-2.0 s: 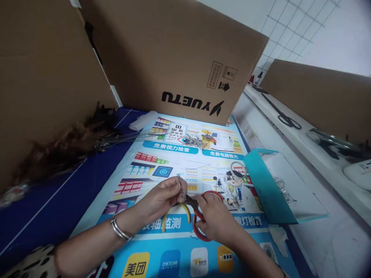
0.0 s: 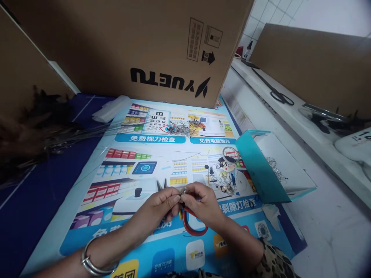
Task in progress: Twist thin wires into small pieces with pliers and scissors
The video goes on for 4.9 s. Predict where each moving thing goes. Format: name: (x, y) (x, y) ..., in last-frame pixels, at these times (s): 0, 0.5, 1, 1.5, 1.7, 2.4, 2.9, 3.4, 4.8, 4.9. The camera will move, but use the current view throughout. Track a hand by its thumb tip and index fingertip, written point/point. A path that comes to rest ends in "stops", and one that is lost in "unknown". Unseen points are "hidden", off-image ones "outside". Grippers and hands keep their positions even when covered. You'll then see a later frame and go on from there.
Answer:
yellow-handled pliers: (163, 190) (163, 190) (163, 190) (163, 190) (163, 190) (163, 190) (163, 190) (163, 190) (154, 207) (155, 212)
thin wire with small metal clasp: (183, 192) (183, 192) (182, 192) (181, 190) (182, 190) (182, 190) (181, 196) (166, 171) (162, 166) (164, 166)
left hand: (181, 194)/(179, 206) (182, 194)/(180, 209) (181, 195)/(179, 210) (180, 194)/(175, 212) (180, 193)/(174, 211) (177, 192)/(181, 202) (182, 198)/(179, 209) (162, 177)/(161, 183) (151, 167)/(153, 173) (152, 169)/(154, 174)
right hand: (183, 196)/(183, 195) (183, 196)/(185, 197) (184, 196)/(185, 197) (186, 195)/(184, 187) (186, 195)/(184, 188) (187, 196)/(182, 184) (185, 197)/(179, 195) (180, 201)/(181, 188) (159, 217)/(158, 208) (154, 223)/(157, 215)

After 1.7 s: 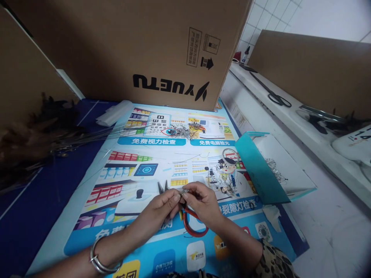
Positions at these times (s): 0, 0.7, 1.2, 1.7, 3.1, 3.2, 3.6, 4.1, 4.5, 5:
yellow-handled pliers: (164, 191) (164, 191) (164, 191) (164, 191) (153, 209) (154, 214) (176, 174) (184, 169) (183, 171) (172, 182)
thin wire with small metal clasp: (182, 191) (182, 190) (181, 197) (166, 172) (162, 167) (164, 167) (166, 170) (164, 178) (164, 179) (155, 178)
left hand: (180, 194)/(175, 211) (177, 192)/(181, 202) (182, 198)/(179, 208) (162, 177)/(161, 184) (152, 169)/(154, 174) (153, 170)/(155, 175) (157, 174)/(161, 177) (157, 176)/(161, 177) (156, 175)/(161, 175) (149, 151)/(153, 150)
right hand: (186, 195)/(184, 189) (187, 196)/(182, 184) (185, 197)/(180, 195) (181, 202)/(182, 188) (160, 217)/(159, 209) (155, 223)/(158, 216) (171, 175)/(173, 180) (181, 170)/(179, 171) (179, 173)/(177, 171) (169, 187)/(172, 181)

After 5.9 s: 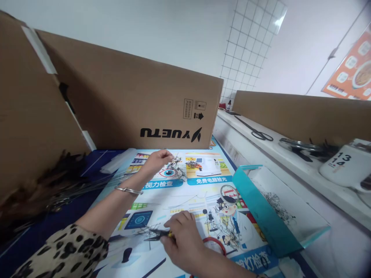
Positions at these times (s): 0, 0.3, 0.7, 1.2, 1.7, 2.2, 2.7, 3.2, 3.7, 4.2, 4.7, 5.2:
tangled bunch of small metal clasps: (175, 167) (167, 164) (158, 160) (158, 162) (167, 166) (170, 171) (170, 172) (170, 171) (172, 171) (179, 172) stops
left hand: (174, 157)/(173, 159) (163, 155)/(163, 159) (152, 151)/(152, 155) (152, 152)/(153, 156) (160, 157)/(160, 161) (166, 160)/(166, 163) (167, 160)/(167, 162) (167, 162)/(169, 160) (170, 163)/(172, 161) (176, 167)/(181, 162) (180, 172)/(183, 162) (178, 172)/(179, 168)
right hand: (165, 240)/(165, 228) (183, 211)/(182, 199) (172, 199)/(174, 180) (186, 181)/(188, 167) (166, 179)/(180, 157) (169, 182)/(176, 167) (173, 178)/(178, 167) (172, 179)/(177, 167) (177, 176)/(179, 171) (184, 171)/(184, 167) (189, 168)/(189, 168) (187, 169)/(187, 172)

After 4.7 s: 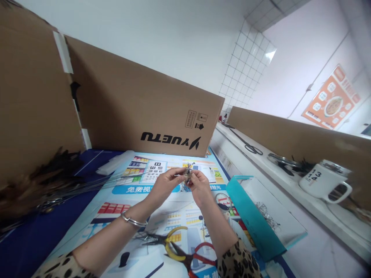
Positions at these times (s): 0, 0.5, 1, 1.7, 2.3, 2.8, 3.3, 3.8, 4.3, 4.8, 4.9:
tangled bunch of small metal clasps: (187, 178) (185, 178) (182, 179) (180, 175) (179, 174) (182, 177) (184, 178) (183, 178) (183, 177) (183, 180) (184, 180)
left hand: (186, 177)/(188, 168) (183, 177)/(184, 174) (179, 178)/(178, 175) (173, 174)/(172, 171) (173, 176)/(173, 173) (176, 179)/(176, 177) (181, 181)/(179, 180) (175, 178)/(174, 175) (176, 180)/(172, 177) (176, 183)/(178, 175) (178, 183)/(180, 174)
right hand: (193, 174)/(192, 174) (191, 175)/(190, 177) (189, 177)/(189, 179) (191, 175)/(193, 177) (189, 181)/(189, 171) (185, 181)/(185, 175) (185, 181)/(185, 176) (191, 178)/(194, 177) stops

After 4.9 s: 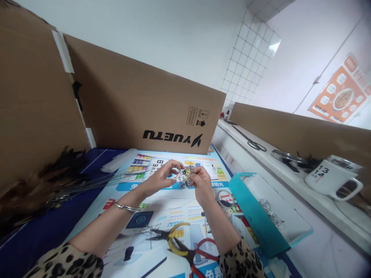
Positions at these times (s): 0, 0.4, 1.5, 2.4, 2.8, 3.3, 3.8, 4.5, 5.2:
tangled bunch of small metal clasps: (185, 177) (186, 176) (186, 176) (186, 176) (187, 176) (189, 175) (185, 176) (183, 174) (177, 175)
left hand: (179, 180)/(181, 171) (184, 186)/(185, 168) (182, 186)/(186, 167) (183, 183)/(188, 168) (185, 184)/(189, 167) (179, 167)/(188, 162) (178, 169)/(186, 164) (179, 172)/(185, 168) (171, 169)/(177, 166)
right hand: (192, 175)/(195, 173) (192, 174)/(195, 173) (192, 174)/(195, 174) (193, 174)/(195, 173) (194, 173)/(197, 173) (195, 173)/(198, 172) (189, 175)/(192, 175) (181, 181)/(183, 178) (184, 179)/(185, 179)

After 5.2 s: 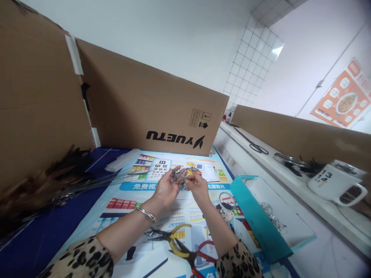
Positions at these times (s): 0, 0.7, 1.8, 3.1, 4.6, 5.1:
tangled bunch of small metal clasps: (180, 176) (182, 178) (190, 178) (185, 179) (188, 176) (187, 177)
left hand: (174, 170)/(180, 167) (178, 172)/(183, 169) (188, 177)/(190, 172) (178, 177)/(178, 177) (182, 174)/(180, 178) (181, 172)/(182, 168)
right hand: (186, 180)/(187, 180) (183, 183)/(186, 174) (193, 179)/(194, 178) (188, 180)/(190, 177) (198, 178)/(192, 177) (197, 178)/(191, 176)

